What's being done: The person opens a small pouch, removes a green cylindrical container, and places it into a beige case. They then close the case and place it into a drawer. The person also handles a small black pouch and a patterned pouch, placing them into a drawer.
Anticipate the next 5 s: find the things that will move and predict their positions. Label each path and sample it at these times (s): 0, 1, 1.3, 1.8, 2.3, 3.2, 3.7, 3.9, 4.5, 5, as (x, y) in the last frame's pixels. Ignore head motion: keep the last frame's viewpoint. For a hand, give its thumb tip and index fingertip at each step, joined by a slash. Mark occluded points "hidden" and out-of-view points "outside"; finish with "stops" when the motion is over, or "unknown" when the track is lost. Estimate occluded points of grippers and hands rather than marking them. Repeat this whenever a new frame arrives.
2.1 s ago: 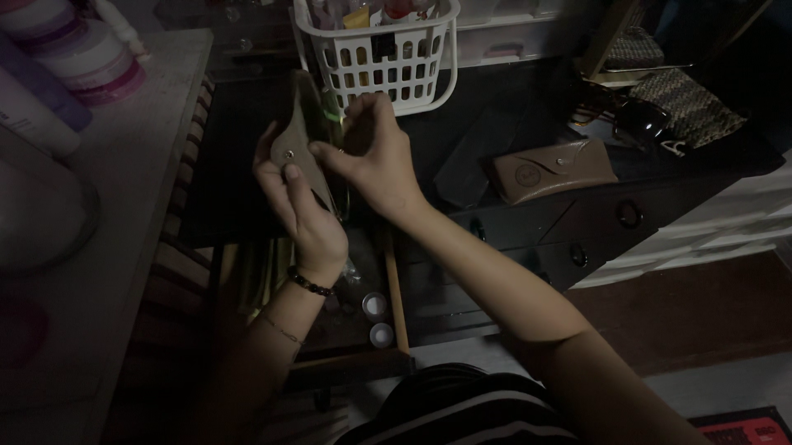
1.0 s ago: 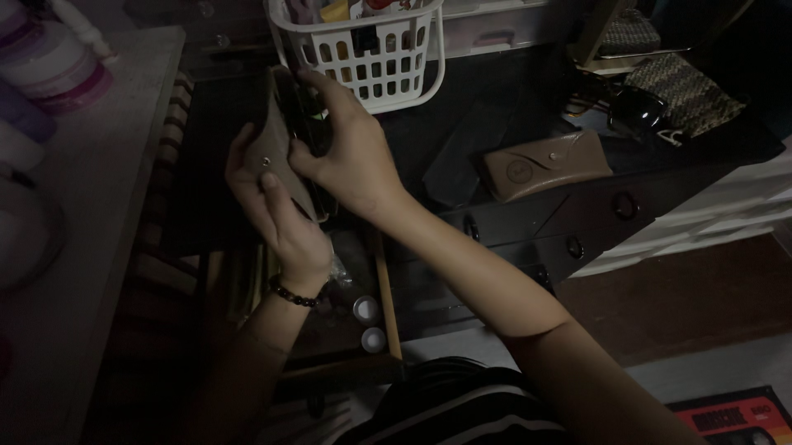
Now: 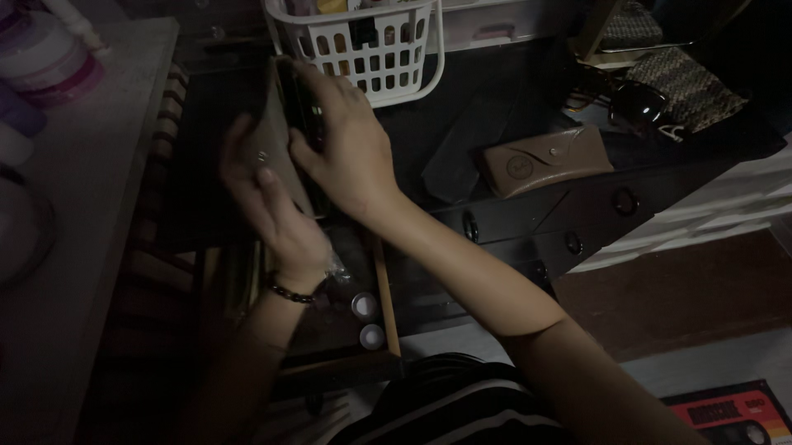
beige leather sunglasses case: (283, 140) (332, 136) (327, 145) (358, 137) (448, 155) (644, 202) (755, 209) (762, 211) outside outside
gold-framed sunglasses with green lenses: (309, 126) (342, 135) (333, 138) (366, 136) (461, 173) (677, 218) (786, 218) outside outside outside
left hand: (262, 174)/(248, 128) (332, 169)/(294, 119) (315, 161)/(343, 137) (329, 152)/(294, 126) (426, 234)/(429, 172) (640, 218)/(642, 210) (734, 227)/(754, 217) (762, 237)/(775, 223) (780, 250)/(772, 241) outside/(791, 235)
right hand: (298, 139)/(307, 67) (337, 175)/(363, 72) (341, 178)/(366, 70) (357, 154)/(403, 80) (443, 202)/(436, 163) (640, 237)/(607, 173) (769, 228)/(701, 197) (780, 228)/(713, 195) outside/(750, 189) outside/(744, 186)

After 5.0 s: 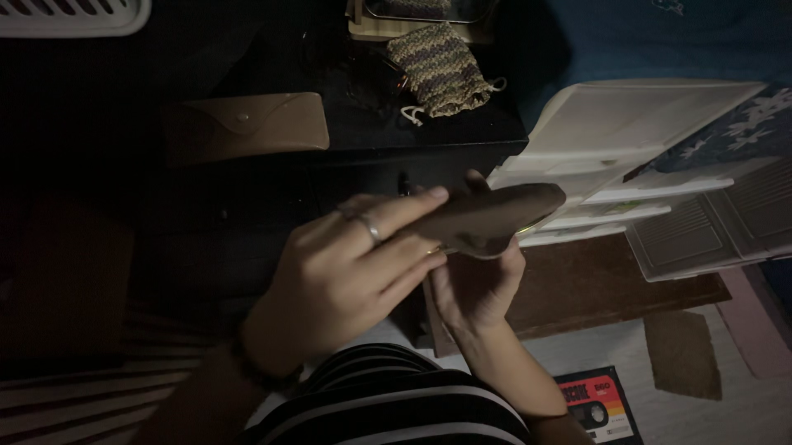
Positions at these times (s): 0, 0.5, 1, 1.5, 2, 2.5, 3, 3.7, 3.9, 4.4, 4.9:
beige leather sunglasses case: (480, 220) (417, 222) (403, 254) (399, 260) (411, 254) (403, 256) (404, 258) (403, 251) (404, 243) (416, 243) (414, 240)
gold-framed sunglasses with green lenses: (520, 231) (401, 238) (373, 267) (403, 276) (401, 278) (396, 276) (399, 280) (403, 268) (403, 260) (396, 262) (394, 254)
left hand: (438, 259)/(424, 241) (382, 231)/(368, 202) (358, 243)/(360, 241) (352, 260)/(365, 255) (351, 265)/(364, 262) (334, 261)/(354, 261) (336, 259)/(358, 261) (341, 252)/(361, 259) (341, 248)/(360, 253) (355, 249)/(373, 247) (381, 246)/(378, 229)
right hand: (512, 240)/(469, 175) (466, 232)/(405, 202) (445, 301)/(454, 276) (439, 297)/(455, 262) (442, 281)/(455, 272) (446, 292)/(439, 265) (450, 290)/(450, 274) (445, 283)/(461, 269) (440, 266)/(455, 254) (458, 249)/(484, 202) (451, 239)/(454, 206)

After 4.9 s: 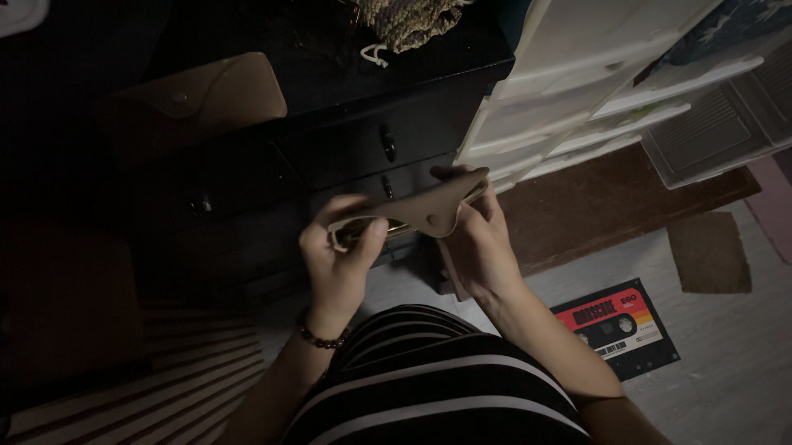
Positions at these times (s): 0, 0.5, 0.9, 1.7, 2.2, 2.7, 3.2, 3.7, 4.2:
beige leather sunglasses case: (415, 210) (415, 207) (415, 212) (411, 209) (409, 206) (402, 218) (393, 216) stops
gold-framed sunglasses with green lenses: (396, 229) (396, 229) (390, 236) (412, 218) (412, 214) (403, 227) (396, 230) stops
left hand: (380, 223)/(375, 205) (380, 218)/(387, 205) (381, 219)/(390, 206) (344, 200)/(393, 214) (348, 214)/(368, 248) (358, 219)/(365, 253) (360, 217)/(365, 253) (364, 214)/(368, 249) (366, 213)/(366, 245)
right hand: (455, 203)/(454, 167) (452, 196)/(450, 167) (450, 196)/(451, 171) (461, 186)/(443, 164) (474, 174)/(491, 140) (448, 208)/(437, 192) (434, 204)/(414, 196) (431, 202)/(413, 190) (440, 199)/(415, 188)

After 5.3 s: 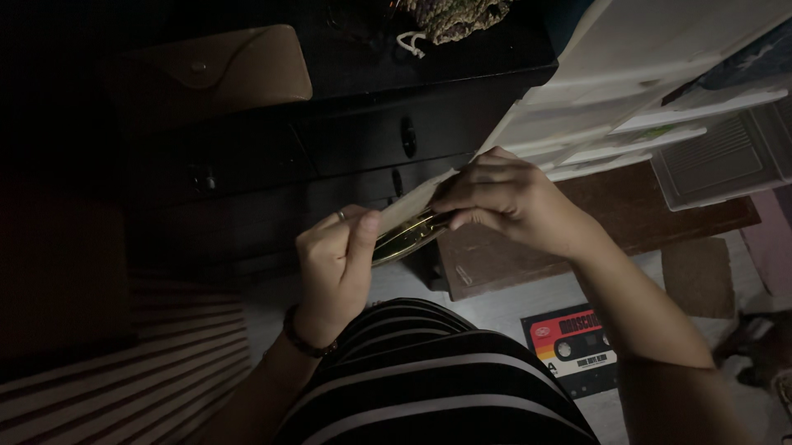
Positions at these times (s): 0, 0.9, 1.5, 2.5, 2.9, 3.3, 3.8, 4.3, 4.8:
beige leather sunglasses case: (415, 214) (433, 227) (431, 226) (425, 208) (419, 210) (416, 214) (433, 232) (450, 220) (440, 222)
gold-framed sunglasses with green lenses: (417, 230) (431, 244) (423, 242) (401, 231) (395, 228) (396, 227) hidden hidden hidden
left hand: (375, 212)/(378, 244) (393, 242)/(387, 261) (383, 233)/(371, 268) (411, 232)/(416, 201) (406, 230)/(411, 201) (414, 238)/(415, 190) (412, 229)/(432, 194) (481, 262)/(459, 199) (461, 229)/(437, 190)
right hand: (453, 227)/(441, 208) (497, 232)/(485, 214) (463, 244)/(458, 216) (437, 198)/(447, 162) (449, 185)/(441, 165) (457, 178)/(439, 161) (471, 240)/(478, 176) (489, 209)/(488, 194) (476, 229)/(468, 211)

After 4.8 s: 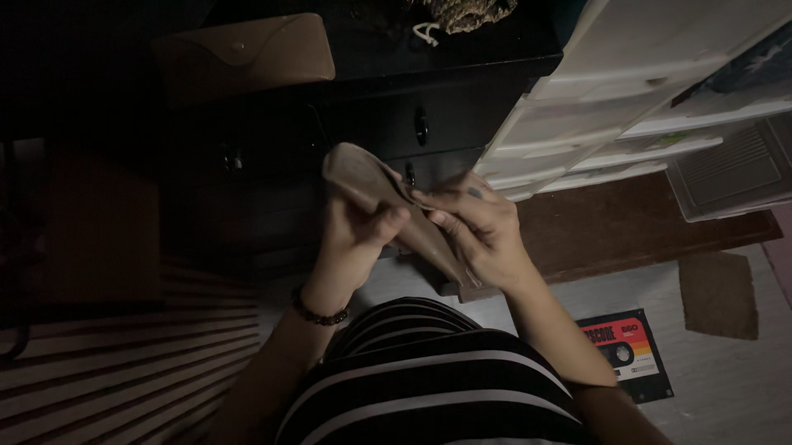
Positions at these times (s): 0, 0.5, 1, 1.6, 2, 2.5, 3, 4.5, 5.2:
beige leather sunglasses case: (392, 208) (386, 201) (393, 177) (252, 119) (13, 153) outside (58, 118) (99, 115) (49, 119)
left hand: (408, 213)/(393, 177) (399, 197)/(393, 196) (422, 214)/(396, 147) outside outside outside (53, 240)/(74, 236) (93, 249)/(100, 245) (36, 268)/(39, 279)
right hand: (430, 216)/(421, 197) (405, 266)/(429, 217) (428, 240)/(427, 133) (274, 192)/(277, 84) (93, 204)/outside outside (127, 193)/(71, 78) (157, 179)/(102, 77) (114, 202)/(56, 86)

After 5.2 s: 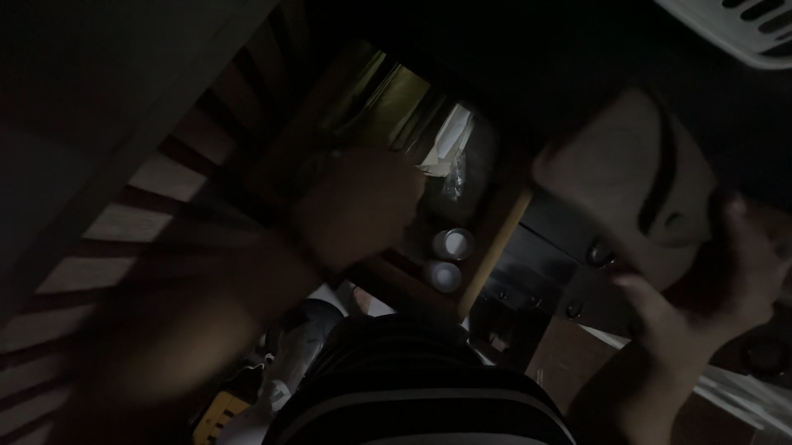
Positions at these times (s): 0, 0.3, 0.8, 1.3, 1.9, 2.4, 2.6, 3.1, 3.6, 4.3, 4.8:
beige leather sunglasses case: (629, 185) (582, 156) (504, 148) (389, 138) (372, 138) (359, 139) (365, 115) (424, 133) (432, 171) (449, 184) hidden
left hand: (403, 209)/(390, 215) (442, 230)/(431, 234) (450, 248)/(430, 248) (455, 254)/(441, 269) (463, 269)/(453, 230) (479, 293)/(454, 221) (491, 294)/(467, 214) (457, 226)/(442, 205) (415, 196)/(429, 158) (424, 180)/(420, 182) (418, 180)/(407, 180)
right hand: (606, 278)/(721, 211) (589, 234)/(688, 167) (522, 215)/(564, 141) (404, 164)/(396, 164) (358, 171)/(350, 165) (392, 166)/(386, 159) (391, 153)/(407, 144) (424, 163)/(434, 131) (427, 223)/(450, 153) (463, 238)/(459, 205) (474, 232)/(473, 200)

